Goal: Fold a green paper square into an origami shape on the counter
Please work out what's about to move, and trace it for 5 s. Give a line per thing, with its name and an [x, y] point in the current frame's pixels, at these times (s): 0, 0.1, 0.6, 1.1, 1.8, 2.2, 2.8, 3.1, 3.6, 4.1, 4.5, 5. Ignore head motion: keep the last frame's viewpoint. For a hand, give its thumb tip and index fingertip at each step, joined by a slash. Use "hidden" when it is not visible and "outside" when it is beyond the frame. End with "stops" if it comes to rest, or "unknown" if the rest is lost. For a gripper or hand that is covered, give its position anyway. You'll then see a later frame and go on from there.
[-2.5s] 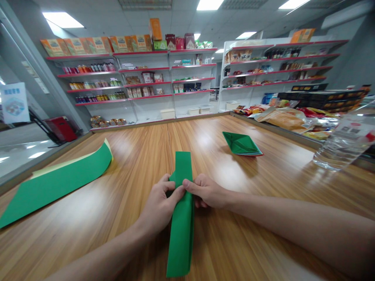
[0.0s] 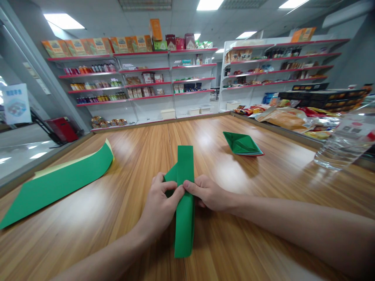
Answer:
green paper folded into a hat shape: [184, 190] [184, 189] [185, 182] [183, 180] [185, 181] [184, 180] [184, 180] [183, 176] stops
left hand: [185, 183]/[182, 201] [185, 183]/[182, 201] [190, 183]/[191, 194] [189, 183]/[189, 195] [189, 183]/[185, 196] [189, 183]/[184, 197] [188, 183]/[187, 194] [191, 184]/[191, 195] [190, 186]/[190, 197] [191, 184]/[192, 197] [190, 184]/[188, 198] [192, 184]/[191, 200]
right hand: [184, 183]/[197, 203] [185, 181]/[198, 203] [189, 170]/[199, 192] [185, 177]/[196, 204] [189, 169]/[198, 196] [187, 173]/[196, 199] [188, 175]/[195, 200] [188, 173]/[196, 197] [185, 179]/[194, 202] [190, 174]/[196, 203] [187, 179]/[196, 206] [183, 183]/[196, 210]

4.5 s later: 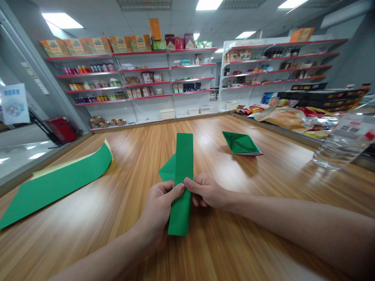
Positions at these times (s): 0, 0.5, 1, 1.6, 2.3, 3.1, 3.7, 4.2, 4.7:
left hand: [189, 184]/[187, 197] [191, 184]/[190, 199] [188, 181]/[190, 196] [186, 180]/[187, 194] [184, 180]/[185, 194] [182, 180]/[183, 193] [181, 180]/[180, 194] stops
right hand: [186, 178]/[195, 205] [182, 183]/[196, 209] [190, 172]/[197, 203] [188, 175]/[196, 199] [184, 181]/[200, 202] [185, 179]/[197, 202] [190, 173]/[197, 202] [184, 181]/[198, 206] [186, 178]/[196, 207]

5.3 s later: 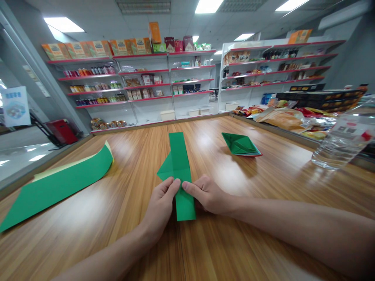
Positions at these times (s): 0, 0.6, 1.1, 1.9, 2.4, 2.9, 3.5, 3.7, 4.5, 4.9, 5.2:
green paper folded into a hat shape: [179, 171] [180, 169] [184, 166] [181, 165] [177, 164] [176, 165] [173, 163] [172, 163] [169, 160] [167, 160] [172, 158]
left hand: [181, 180]/[179, 191] [183, 181]/[179, 194] [186, 184]/[188, 201] [186, 183]/[184, 200] [184, 181]/[187, 199] [184, 182]/[184, 199] [182, 182]/[181, 198] [180, 181]/[180, 197] [175, 181]/[176, 196] [173, 179]/[173, 195] [176, 176]/[170, 177]
right hand: [183, 183]/[203, 203] [186, 179]/[197, 205] [189, 175]/[200, 199] [185, 177]/[196, 199] [188, 171]/[197, 200] [183, 181]/[197, 204] [181, 187]/[196, 209] [180, 188]/[195, 209] [177, 196]/[198, 214] [178, 200]/[198, 218] [179, 197]/[196, 218]

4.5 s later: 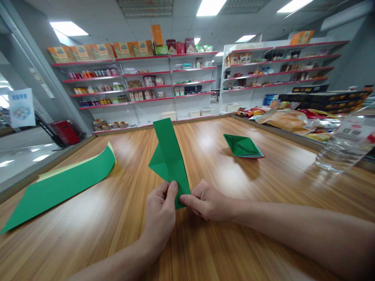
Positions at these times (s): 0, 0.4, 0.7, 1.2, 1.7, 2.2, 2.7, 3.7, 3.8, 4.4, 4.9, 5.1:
green paper folded into a hat shape: [171, 162] [170, 161] [174, 160] [182, 168] [185, 175] [183, 186] [185, 187] [182, 197] [181, 191] [180, 212] [178, 210] [176, 204]
left hand: [178, 183]/[178, 198] [176, 181]/[176, 197] [179, 178]/[172, 178] [177, 177]/[177, 197] [181, 175]/[185, 194] [186, 179]/[183, 181] [189, 181]/[184, 178] [187, 184]/[186, 184] [184, 181]/[183, 181] [178, 174]/[170, 199] [178, 170]/[171, 195] [173, 166]/[168, 188]
right hand: [180, 198]/[200, 216] [181, 201]/[200, 220] [181, 199]/[199, 220] [179, 214]/[197, 232] [189, 182]/[198, 201] [187, 194]/[198, 209] [194, 183]/[206, 198] [203, 153]/[210, 178] [199, 161]/[201, 185] [181, 205]/[197, 225] [177, 208]/[195, 241] [175, 201]/[193, 234]

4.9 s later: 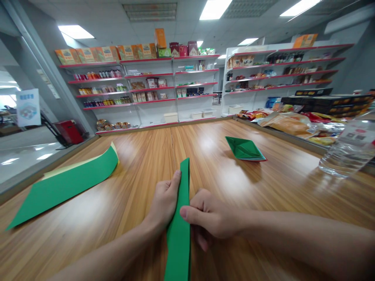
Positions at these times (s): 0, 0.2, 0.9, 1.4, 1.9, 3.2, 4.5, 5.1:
green paper folded into a hat shape: [180, 211] [178, 205] [173, 200] [170, 202] [168, 197] [179, 213] [175, 207] [170, 207]
left hand: [180, 171]/[173, 196] [175, 167]/[170, 189] [166, 164]/[160, 187] [169, 165]/[160, 187] [163, 162]/[156, 184] [178, 175]/[175, 201] [171, 168]/[164, 192] [167, 166]/[161, 189]
right hand: [180, 209]/[197, 242] [177, 202]/[194, 235] [173, 225]/[191, 252] [178, 244]/[192, 264] [180, 245]/[192, 264] [184, 188]/[193, 214] [181, 195]/[191, 216] [179, 269]/[190, 260]

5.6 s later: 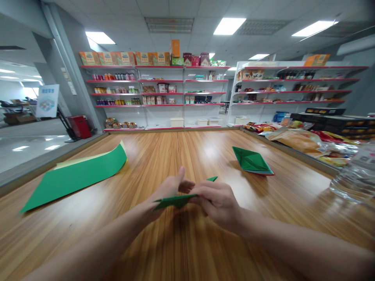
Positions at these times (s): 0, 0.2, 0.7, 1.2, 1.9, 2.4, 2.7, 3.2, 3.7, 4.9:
green paper folded into a hat shape: [185, 198] [189, 181] [194, 183] [185, 175] [179, 179] [186, 198] [183, 192] [192, 203] [189, 187] [186, 202]
left hand: [186, 168]/[195, 196] [191, 169]/[194, 186] [192, 187]/[202, 178] [177, 159]/[177, 167] [180, 172]/[178, 172] [190, 189]/[190, 189] [187, 184]/[186, 185] [189, 187]/[193, 193] [192, 187]/[198, 182] [191, 181]/[187, 195]
right hand: [194, 197]/[188, 202] [196, 179]/[198, 187] [203, 175]/[198, 180] [205, 171]/[205, 177] [193, 193]/[201, 203] [196, 202]/[186, 195] [198, 202]/[187, 200] [197, 198]/[189, 195] [196, 193]/[195, 198] [187, 202]/[196, 220]

